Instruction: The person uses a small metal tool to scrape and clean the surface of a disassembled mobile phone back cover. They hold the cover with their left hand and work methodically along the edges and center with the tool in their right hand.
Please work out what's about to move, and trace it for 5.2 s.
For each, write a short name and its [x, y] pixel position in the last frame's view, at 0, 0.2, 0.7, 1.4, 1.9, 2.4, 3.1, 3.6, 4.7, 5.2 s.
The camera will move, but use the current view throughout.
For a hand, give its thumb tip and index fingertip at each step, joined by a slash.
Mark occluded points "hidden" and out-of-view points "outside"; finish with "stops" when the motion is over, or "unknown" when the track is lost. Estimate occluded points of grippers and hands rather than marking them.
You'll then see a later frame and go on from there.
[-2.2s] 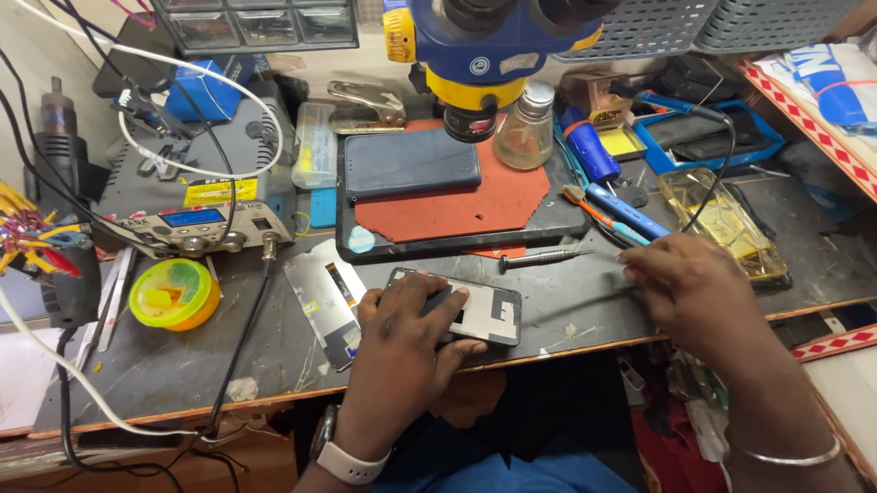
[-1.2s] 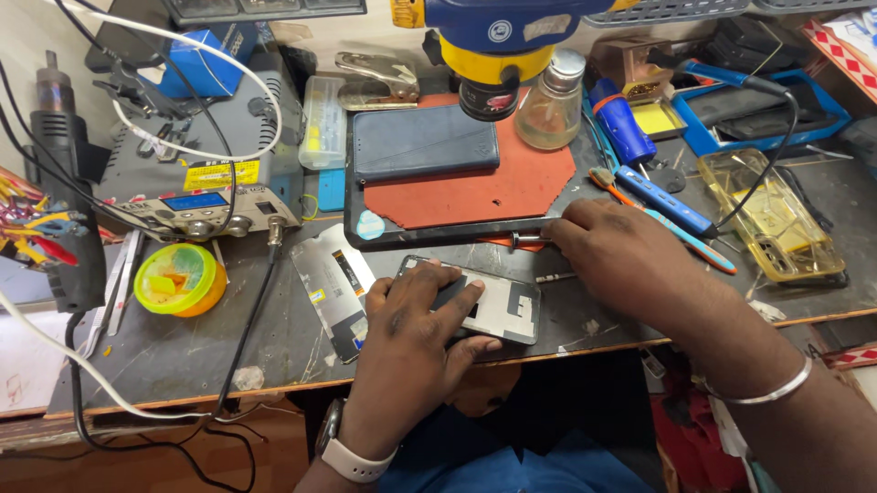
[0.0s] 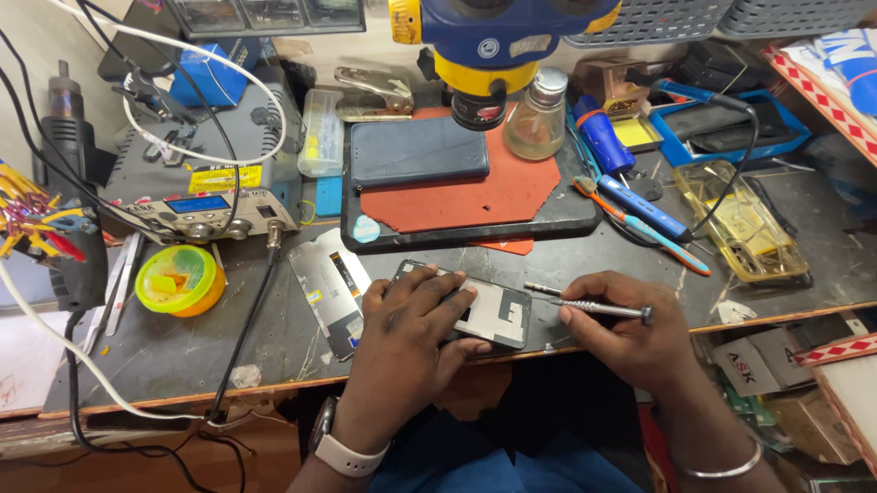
silver precision screwdriver: [592, 307] [591, 311] [560, 293] [540, 300] [565, 296] [550, 295] [575, 307] [560, 305] [578, 242] [583, 240]
thin metal scraper tool: [548, 292] [548, 292] [548, 292] [548, 292] [548, 292] [548, 292] [548, 292] [548, 292] [548, 292] [563, 278]
right hand: [566, 316]/[572, 299] [559, 314]/[565, 302] [531, 300]/[534, 284] [517, 304]/[519, 295] [532, 296]/[539, 288] [523, 300]/[527, 288] [541, 309]/[550, 299] [533, 309]/[537, 297] [581, 269]/[595, 252] [600, 303]/[586, 273]

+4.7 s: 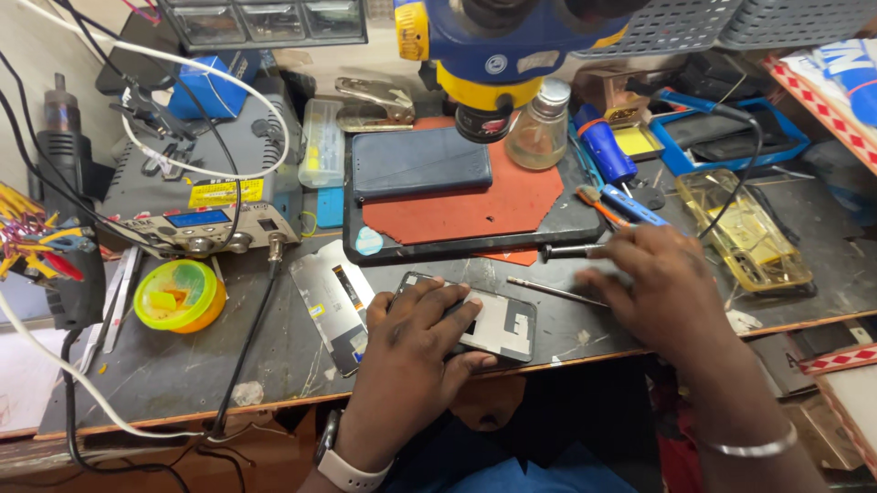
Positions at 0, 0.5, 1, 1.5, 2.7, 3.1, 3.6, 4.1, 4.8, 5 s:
thin metal scraper tool: [559, 293] [571, 293] [587, 321] [581, 339] [597, 308] [582, 304] [563, 310] [511, 293] [515, 312] [500, 306]
right hand: [584, 277]/[597, 260] [603, 311]/[589, 281] [561, 324]/[564, 314] [557, 325]/[558, 313] [585, 349]/[581, 329] [579, 338]/[576, 319] [554, 331]/[551, 315] [506, 320]/[503, 301] [514, 328]/[509, 305] [499, 321]/[494, 296]

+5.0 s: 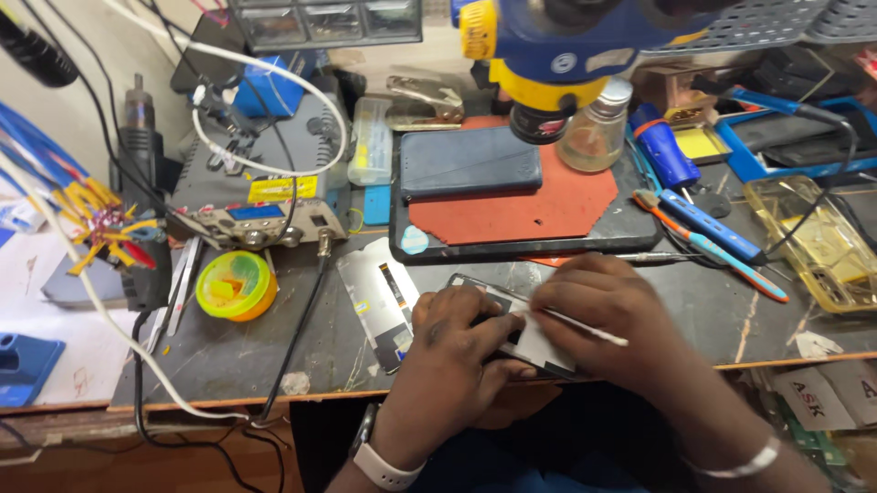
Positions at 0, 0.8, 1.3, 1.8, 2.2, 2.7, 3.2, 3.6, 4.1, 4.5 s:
thin metal scraper tool: [559, 316] [592, 322] [581, 316] [581, 314] [565, 310] [579, 322] [573, 319] [608, 324] [633, 334] [572, 316]
right hand: [542, 327]/[539, 302] [565, 331]/[565, 315] [555, 318]/[549, 301] [555, 316]/[550, 299] [540, 312]/[534, 296] [552, 321]/[550, 308] [548, 318]/[546, 304] [573, 325]/[568, 309] [595, 330]/[589, 314] [547, 318]/[544, 304]

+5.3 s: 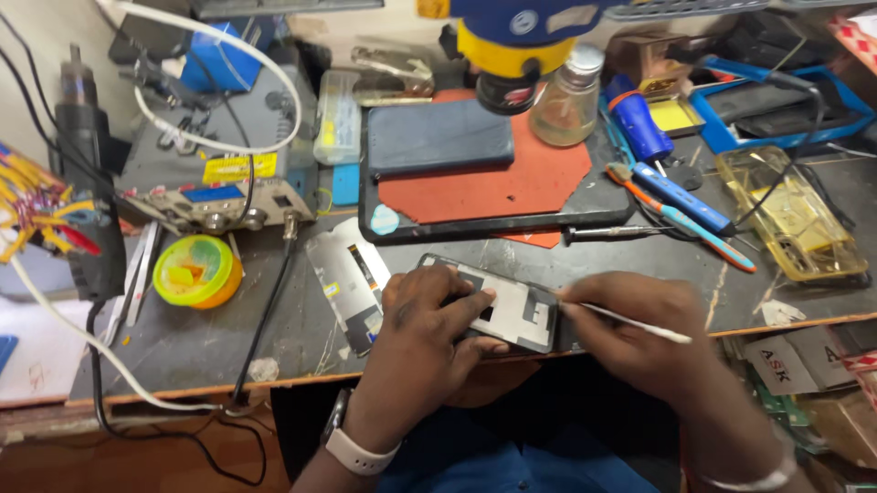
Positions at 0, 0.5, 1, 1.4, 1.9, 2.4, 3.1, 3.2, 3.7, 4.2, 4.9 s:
phone back cover with silver plate: [488, 304] [478, 297] [491, 296] [498, 315] [484, 316] [504, 333] [501, 332] stops
thin metal scraper tool: [612, 315] [613, 312] [615, 303] [619, 303] [586, 288] [580, 295] [602, 311] [600, 308] [601, 308] [613, 328] [591, 320]
left hand: [501, 351]/[489, 299] [494, 341]/[483, 290] [437, 328]/[452, 287] [448, 358]/[468, 318] [469, 365]/[490, 326] [489, 385]/[518, 346] [490, 375]/[509, 343] [490, 374]/[509, 342] [485, 376]/[508, 341] [486, 380]/[506, 342] [479, 377]/[505, 341]
right hand: [573, 311]/[571, 297] [582, 307]/[581, 295] [581, 296]/[577, 281] [581, 294]/[580, 279] [553, 283]/[549, 267] [549, 280]/[548, 271] [570, 300]/[567, 284] [568, 298]/[565, 284] [569, 298]/[565, 283] [574, 309]/[570, 294] [562, 304]/[559, 290]

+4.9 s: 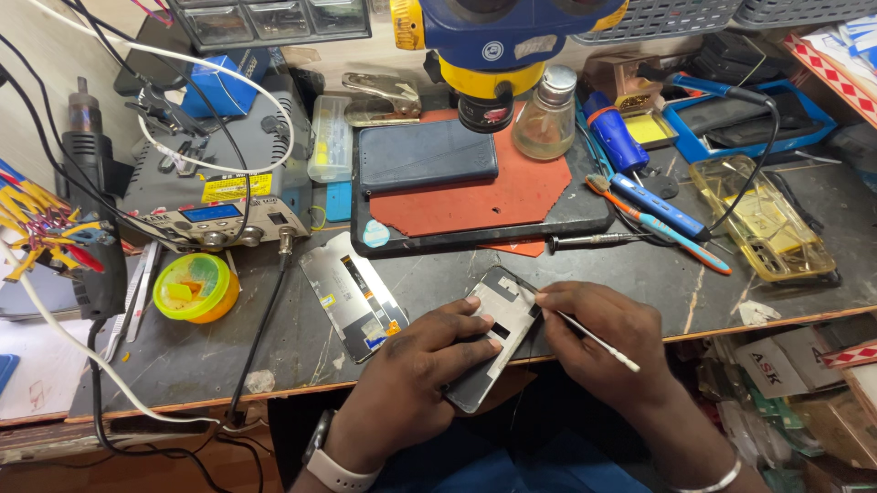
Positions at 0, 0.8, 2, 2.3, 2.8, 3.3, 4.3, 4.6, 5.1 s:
thin metal scraper tool: [578, 326] [560, 311] [585, 317] [575, 306] [582, 307] [583, 308] [595, 285] [593, 288] [567, 283]
left hand: [472, 386]/[496, 349] [477, 386]/[496, 348] [503, 383]/[496, 341] [493, 387]/[494, 345] [502, 392]/[492, 336] [506, 389]/[493, 334] [488, 374]/[491, 335] [468, 369]/[495, 336] [466, 368]/[490, 335]
right hand: [550, 311]/[546, 298] [538, 303]/[531, 287] [554, 305]/[548, 291] [545, 296]/[542, 282] [550, 294]/[550, 285] [550, 294]/[550, 283] [555, 283]/[564, 276] [550, 281]/[560, 275] [534, 277]/[542, 271]

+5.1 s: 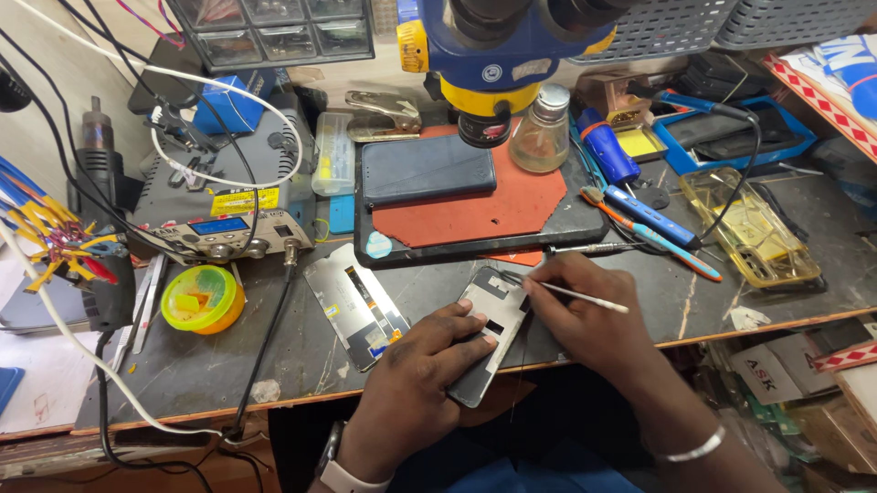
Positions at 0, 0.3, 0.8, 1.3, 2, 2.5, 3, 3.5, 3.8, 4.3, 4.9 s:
phone back cover with silver plate: [485, 334] [489, 335] [488, 336] [492, 348] [497, 348] [504, 357] [503, 361] [504, 358] [501, 361] [500, 359] [487, 331]
thin metal scraper tool: [565, 292] [574, 284] [568, 283] [551, 287] [564, 280] [560, 270] [556, 271] [567, 290] [527, 292] [539, 282] [556, 321]
left hand: [467, 377]/[491, 344] [486, 380]/[491, 344] [466, 379]/[493, 345] [480, 398]/[498, 354] [492, 395]/[506, 358] [489, 388]/[506, 372] [488, 386]/[507, 372] [485, 385]/[507, 368] [479, 386]/[505, 369] [484, 386]/[505, 368] [505, 393]/[486, 337]
right hand: [532, 286]/[540, 280] [537, 278]/[548, 273] [533, 283]/[537, 274] [512, 295]/[521, 279] [518, 272]/[533, 260] [521, 275]/[529, 265] [526, 263]/[531, 255] [529, 280]/[529, 266] [511, 284]/[505, 275] [519, 281]/[512, 272] [529, 323]/[523, 293]

